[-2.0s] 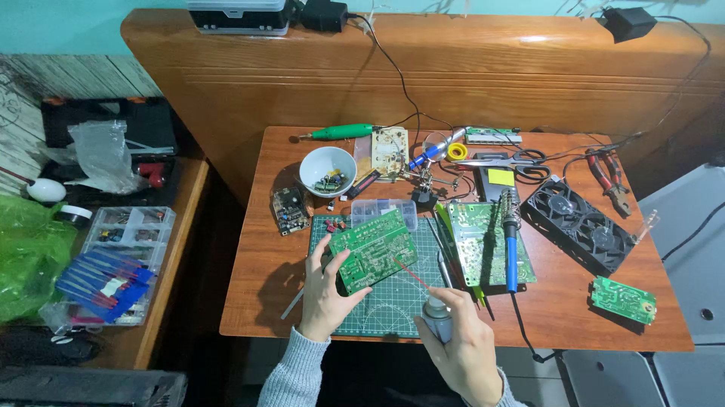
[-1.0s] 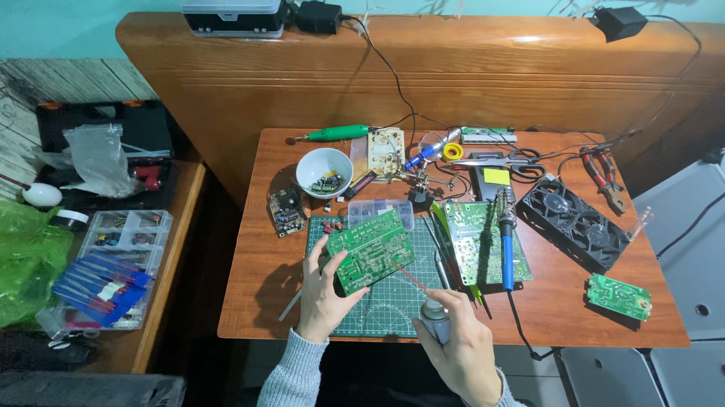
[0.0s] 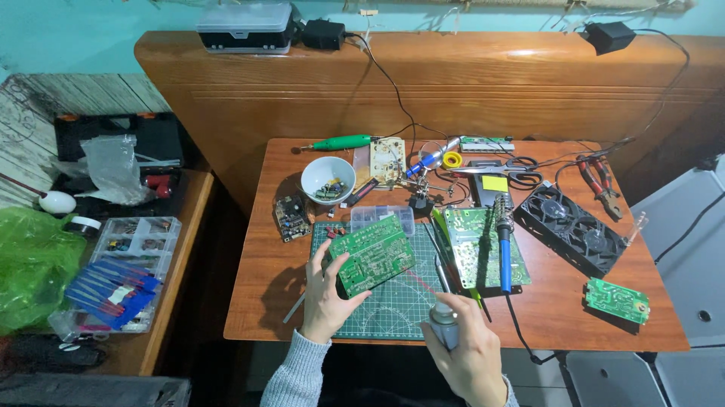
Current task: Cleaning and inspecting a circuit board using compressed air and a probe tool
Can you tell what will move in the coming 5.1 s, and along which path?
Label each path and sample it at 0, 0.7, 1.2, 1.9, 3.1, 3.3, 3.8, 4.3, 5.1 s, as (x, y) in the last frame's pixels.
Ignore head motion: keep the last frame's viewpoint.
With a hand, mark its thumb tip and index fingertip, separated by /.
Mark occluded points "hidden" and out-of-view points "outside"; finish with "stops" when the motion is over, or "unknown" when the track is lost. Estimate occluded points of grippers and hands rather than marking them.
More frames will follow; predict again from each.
medium green circuit board: (373, 254) (386, 269) (395, 270) stops
spray can with red straw: (446, 324) (432, 298) (393, 308) (285, 255) (275, 252) stops
left hand: (369, 293)/(347, 253) (383, 308)/(355, 260) (378, 325)/(373, 291) (310, 264)/(284, 252) (378, 297)/(353, 270) (375, 300)/(353, 268) (389, 310)/(366, 263) (346, 291)/(339, 287) (352, 291)/(344, 281)
right hand: (425, 326)/(440, 294) (422, 302)/(458, 267) (372, 319)/(402, 286) (392, 324)/(396, 309) (445, 317)/(450, 304) (437, 320)/(443, 305) (453, 312)/(459, 292) (468, 304)/(464, 290) (484, 296)/(485, 300)

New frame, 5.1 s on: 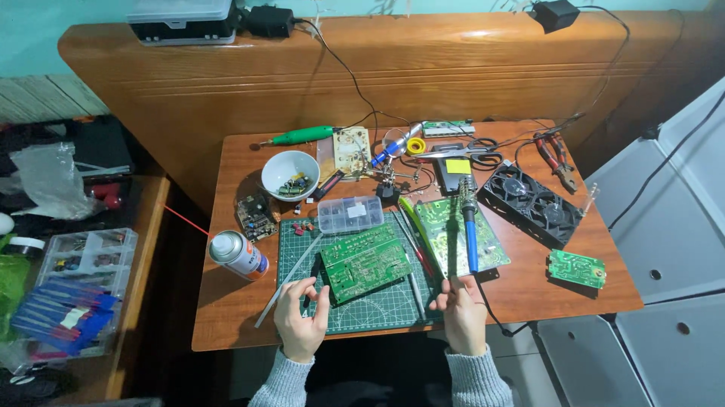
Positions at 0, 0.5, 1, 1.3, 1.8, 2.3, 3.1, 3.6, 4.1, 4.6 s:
thin black brush probe: (453, 243) (445, 250) (446, 250) (453, 256) (441, 251) stops
large green circuit board: (463, 235) (490, 243) stops
left hand: (324, 287)/(314, 279) (325, 288)/(315, 278) (329, 287)/(319, 276) (331, 288)/(320, 277) (330, 287)/(320, 274) (357, 295)/(345, 279) (437, 295)/(436, 276) (444, 299)/(438, 276) (443, 297)/(426, 285) (444, 305)/(431, 294)
right hand: (456, 278)/(457, 281) (477, 285)/(470, 292) (452, 300)/(455, 285) (450, 307)/(464, 283) (439, 308)/(436, 287) (444, 300)/(447, 283) (446, 305)/(445, 283) (448, 298)/(450, 273) (448, 297)/(446, 274) (456, 299)/(450, 277)

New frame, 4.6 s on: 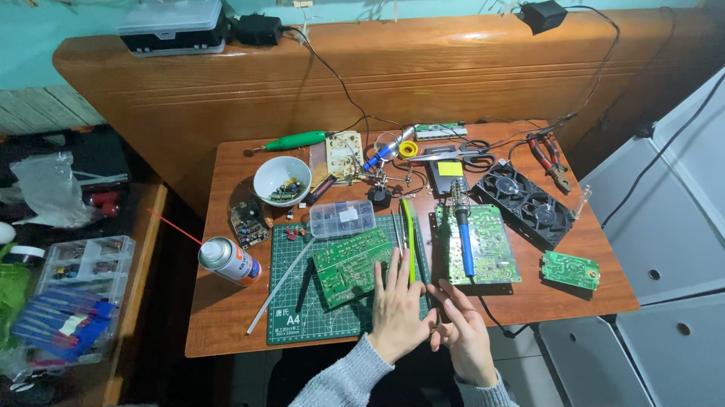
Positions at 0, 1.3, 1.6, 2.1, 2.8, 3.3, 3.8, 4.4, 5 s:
thin black brush probe: (427, 258) (423, 259) (421, 260) (415, 262) (430, 269) (424, 279) (399, 272) (394, 290) (388, 293)
silver craft knife: hidden (400, 264) (402, 272) (401, 271) (409, 253) stops
left hand: (435, 309)/(422, 298) (423, 308)/(431, 299) (424, 325)/(428, 315) (415, 334)/(417, 315) (424, 301)/(426, 283) (360, 303)/(329, 255) (360, 295)/(335, 250) stops
right hand: (446, 302)/(441, 280) (435, 304)/(428, 285) (429, 307)/(420, 290) (415, 305)/(414, 280) (432, 301)/(433, 278) (392, 325)/(409, 292) (401, 287)/(396, 265) (396, 275)/(381, 286) (386, 277)/(371, 290)

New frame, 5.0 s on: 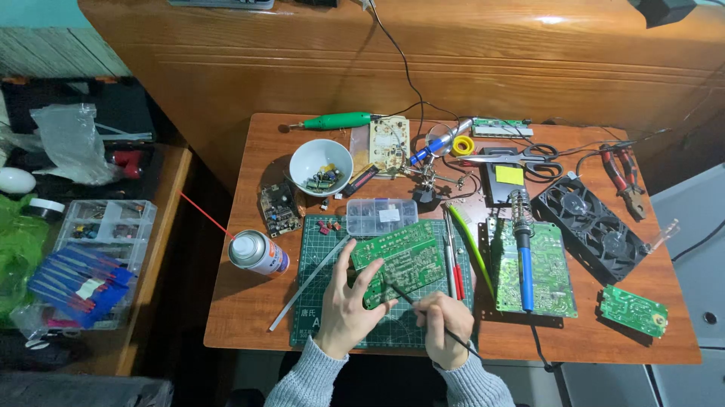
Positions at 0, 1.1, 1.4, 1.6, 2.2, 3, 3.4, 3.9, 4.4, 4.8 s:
thin black brush probe: (434, 319) (433, 313) (429, 310) (433, 310) (442, 320) (435, 312) (445, 316) (448, 315) (452, 319) (455, 315)
left hand: (393, 302)/(379, 261) (390, 299)/(378, 261) (389, 300)/(377, 261) (390, 299)/(375, 261) (391, 302)/(375, 262) (389, 302)/(376, 264) (393, 302)/(377, 270) (393, 301)/(379, 276) stops
right hand: (435, 302)/(413, 309) (438, 300)/(410, 306) (435, 297)/(408, 303) (433, 297)/(411, 294) (445, 302)/(417, 301) (432, 295)/(410, 291) (449, 298)/(421, 303) (454, 301)/(424, 298) (462, 302)/(429, 307) (469, 302)/(435, 304)

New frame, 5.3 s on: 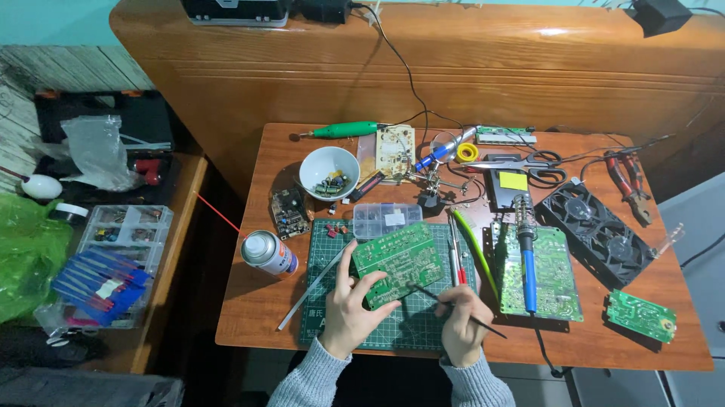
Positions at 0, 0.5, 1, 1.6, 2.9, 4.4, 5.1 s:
thin black brush probe: (459, 311) (466, 311) (465, 308) (457, 302) (441, 281) (452, 300) (454, 309)
right hand: (469, 296)/(439, 300) (478, 298)/(450, 302) (474, 296)/(453, 294) (451, 297)/(436, 286) (419, 288)/(430, 303) (461, 298)/(438, 299) (465, 301)/(441, 310)

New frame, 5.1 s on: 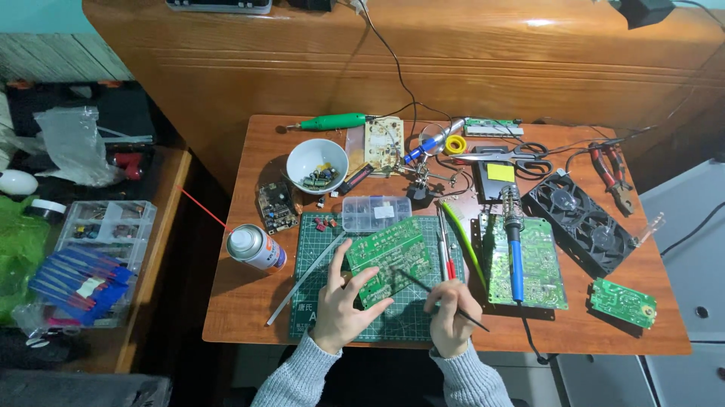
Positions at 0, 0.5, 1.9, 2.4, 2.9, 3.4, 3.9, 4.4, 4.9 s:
medium green circuit board: (389, 261) (389, 260) (392, 260) (395, 261) (400, 261) (403, 265) (400, 263) (394, 261) (390, 259)
thin black brush probe: (443, 300) (454, 293) (439, 277) (441, 274) (426, 280) (425, 281) (417, 282) (431, 294) (435, 296)
left hand: (390, 300)/(375, 270) (391, 300)/(373, 268) (389, 301)/(379, 270) (392, 300)/(385, 279) (388, 303)/(390, 288) (374, 303)/(394, 296) (379, 301)/(392, 293) (389, 305)/(371, 268) (383, 300)/(359, 256)
right hand: (454, 292)/(430, 301) (467, 283)/(446, 284) (436, 279)/(426, 269) (420, 282)/(415, 278) (402, 282)/(412, 293) (403, 282)/(411, 293) (403, 283)/(406, 295) (409, 290)/(418, 299) (423, 289)/(416, 271)

